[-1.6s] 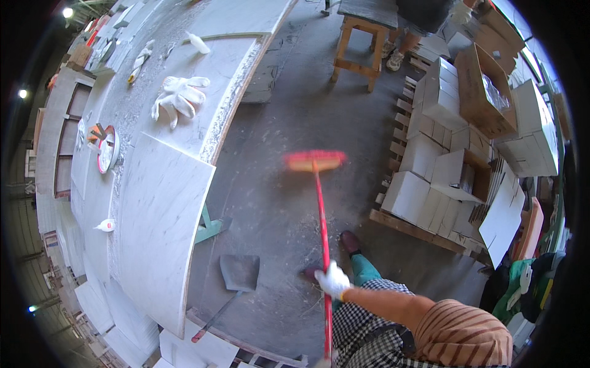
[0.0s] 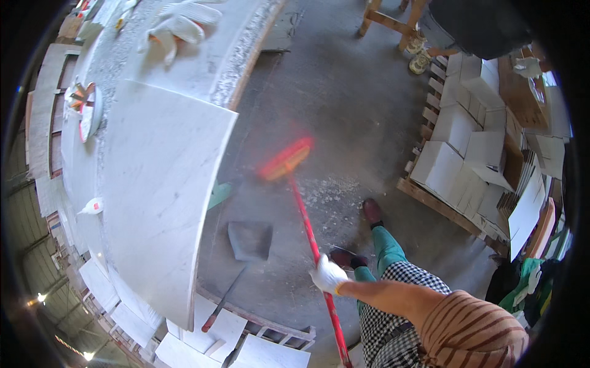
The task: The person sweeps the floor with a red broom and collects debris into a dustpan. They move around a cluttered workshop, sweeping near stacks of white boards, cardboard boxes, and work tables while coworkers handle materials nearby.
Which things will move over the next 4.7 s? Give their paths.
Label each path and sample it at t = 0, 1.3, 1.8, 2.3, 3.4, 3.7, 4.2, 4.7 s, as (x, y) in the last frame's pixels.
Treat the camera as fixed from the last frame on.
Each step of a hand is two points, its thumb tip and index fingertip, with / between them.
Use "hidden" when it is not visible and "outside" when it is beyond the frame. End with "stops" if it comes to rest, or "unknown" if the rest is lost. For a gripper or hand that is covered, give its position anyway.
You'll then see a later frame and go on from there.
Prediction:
red broom: (306, 221) (330, 279) (357, 228) (366, 290) outside outside (377, 345) (409, 308)
left hand: (339, 357)/(356, 356) (327, 357)/(341, 361) (340, 302)/(342, 318) outside outside outside outside outside
right hand: (310, 268)/(322, 258) (329, 323)/(332, 315) (333, 266)/(333, 263) (333, 334)/(345, 321) unknown

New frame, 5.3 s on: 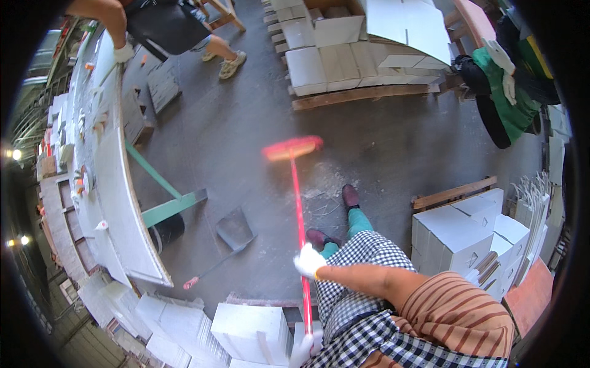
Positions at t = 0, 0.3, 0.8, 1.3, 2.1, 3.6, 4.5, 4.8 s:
red broom: (299, 207) (286, 202) (237, 230) (275, 246) (366, 241) (334, 305) (313, 311) (338, 284)
left hand: (308, 331)/(322, 332) (290, 303)/(306, 307) (249, 317)/(263, 322) (263, 338)/(268, 343) outside/(308, 344) (223, 292)/(223, 287) (221, 278)/(221, 284) (220, 273)/(219, 277)
right hand: (298, 258)/(303, 257) (293, 247)/(296, 240) (252, 264)/(256, 260) (266, 289)/(278, 275) (364, 287)/(372, 272) (313, 334)/(319, 324) (307, 324)/(302, 327) (326, 302)/(324, 303)

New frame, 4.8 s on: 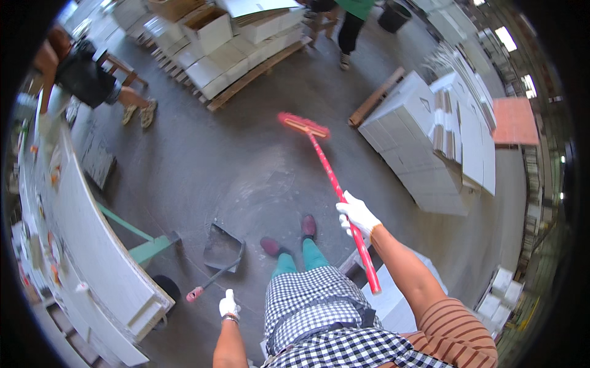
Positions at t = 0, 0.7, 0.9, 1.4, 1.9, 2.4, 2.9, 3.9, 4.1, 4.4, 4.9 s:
red broom: (332, 177) (295, 202) (265, 177) (302, 198) (235, 217) (296, 201) (288, 276) (304, 294) (330, 263) (323, 202) (328, 246)
gray long-handled dustpan: (224, 250) (219, 251) (220, 252) (232, 266) (276, 280) (323, 272) (346, 261) (376, 255) (384, 250) (391, 239) (404, 227)
left hand: (229, 289)/(233, 298) (217, 274)/(220, 277) (221, 280)/(225, 285) (254, 320)/(251, 320) (332, 339)/(330, 339) (383, 305)/(379, 308) (417, 288)/(412, 290) (462, 250)/(458, 252) (467, 244)/(465, 244) (472, 236)/(471, 237) (476, 229)/(475, 230)
right hand: (339, 204)/(339, 209) (335, 245)/(335, 222) (298, 209)/(295, 187) (370, 221)/(358, 203) (284, 198)/(281, 193) (378, 153)/(361, 151) (319, 231)/(307, 236) (320, 257)/(312, 262) (340, 210)/(332, 219) (333, 118)/(325, 131) (340, 175)/(331, 189)

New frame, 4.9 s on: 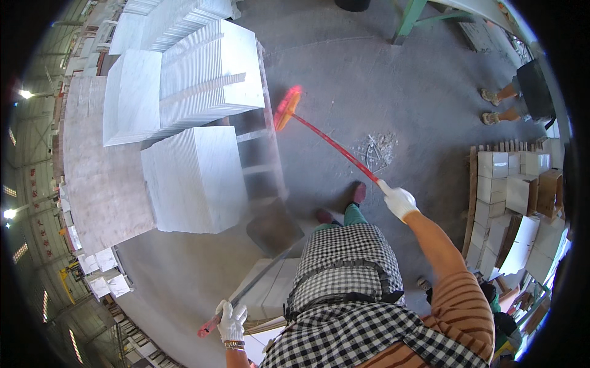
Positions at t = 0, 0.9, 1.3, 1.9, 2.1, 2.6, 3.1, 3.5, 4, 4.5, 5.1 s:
red broom: (334, 144) (392, 177) (362, 150) (357, 204) (360, 201) (424, 193) (436, 192) (411, 195) (413, 172) (406, 208) (365, 221)
gray long-handled dustpan: (275, 231) (284, 229) (292, 223) (288, 224) (283, 225) (307, 212) (345, 193) (350, 184) (345, 180) stops
left hand: (225, 305)/(223, 303) (241, 295)/(238, 292) (239, 289)/(236, 286) (233, 283)/(229, 279) (232, 288)/(227, 284) (257, 263)/(253, 258) (297, 221)/(293, 212) (306, 207)/(304, 199) (304, 196)/(302, 188) (313, 188)/(311, 180) (325, 179)/(324, 173)
right hand: (391, 200)/(383, 184) (457, 240)/(452, 222) (398, 208)/(391, 192) (415, 255)/(405, 242) (420, 227)/(415, 221) (485, 252)/(478, 239) (423, 247)/(428, 237) (394, 242)/(397, 236) (393, 218)/(399, 210) (383, 266)/(392, 257) (338, 279)/(347, 268)

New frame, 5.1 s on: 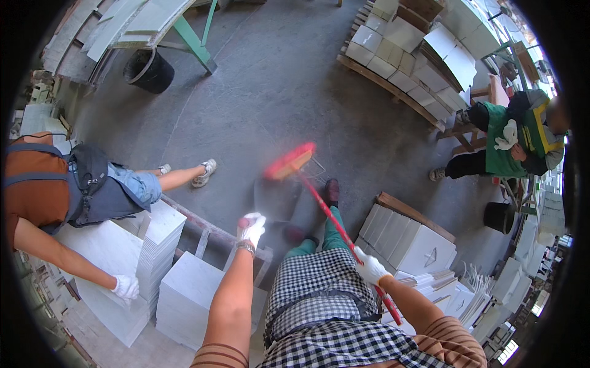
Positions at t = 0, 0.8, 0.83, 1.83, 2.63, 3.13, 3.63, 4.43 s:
red broom: (324, 207) (296, 157) (299, 164) (317, 244) (311, 244) (283, 203) (298, 221) (352, 203)
gray long-handled dustpan: (276, 198) (272, 202) (272, 201) (267, 214) (264, 220) (259, 223) (259, 221) (261, 213)
left hand: (263, 218)/(259, 215) (248, 232)/(243, 232) (248, 231)/(243, 230) (253, 238)/(249, 234) (248, 246)/(243, 242) (242, 256)/(236, 253) (241, 255)/(236, 252) (227, 271)/(223, 270)
right hand: (360, 265)/(358, 249) (326, 198)/(325, 192) (332, 208)/(330, 200) (341, 291)/(343, 275) (338, 285)/(338, 270) (307, 247)/(307, 229) (339, 273)/(339, 251) (386, 264)/(383, 245)

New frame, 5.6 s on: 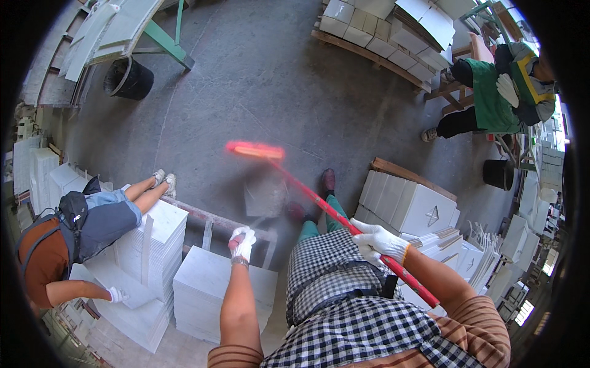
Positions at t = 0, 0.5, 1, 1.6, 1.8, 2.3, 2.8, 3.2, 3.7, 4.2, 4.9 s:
red broom: (321, 203) (324, 225) (405, 185) (455, 167) (462, 175) (485, 190) (503, 190) (518, 193) (532, 201) (528, 202) (521, 213)
gray long-handled dustpan: (265, 196) (275, 203) (340, 115) (429, 109) (446, 121) (483, 149) (504, 164) (527, 169) (542, 180) (539, 184) (528, 182)
left hand: (252, 232)/(247, 229) (254, 212)/(246, 211) (288, 133)/(281, 130) (417, 88)/(413, 88) (437, 101)/(433, 100) (477, 137)/(475, 133) (503, 154)/(502, 151) (524, 165)/(524, 161) (540, 174)/(540, 173) (539, 184)/(538, 183) (519, 204)/(519, 204)
right hand: (355, 240)/(350, 223) (358, 252)/(354, 237) (432, 232)/(421, 214) (463, 221)/(453, 213) (466, 219)/(453, 215) (483, 220)/(476, 221) (503, 215)/(497, 214) (522, 212)/(513, 215) (530, 221)/(525, 220) (527, 218)/(523, 216) (519, 242)/(515, 238)

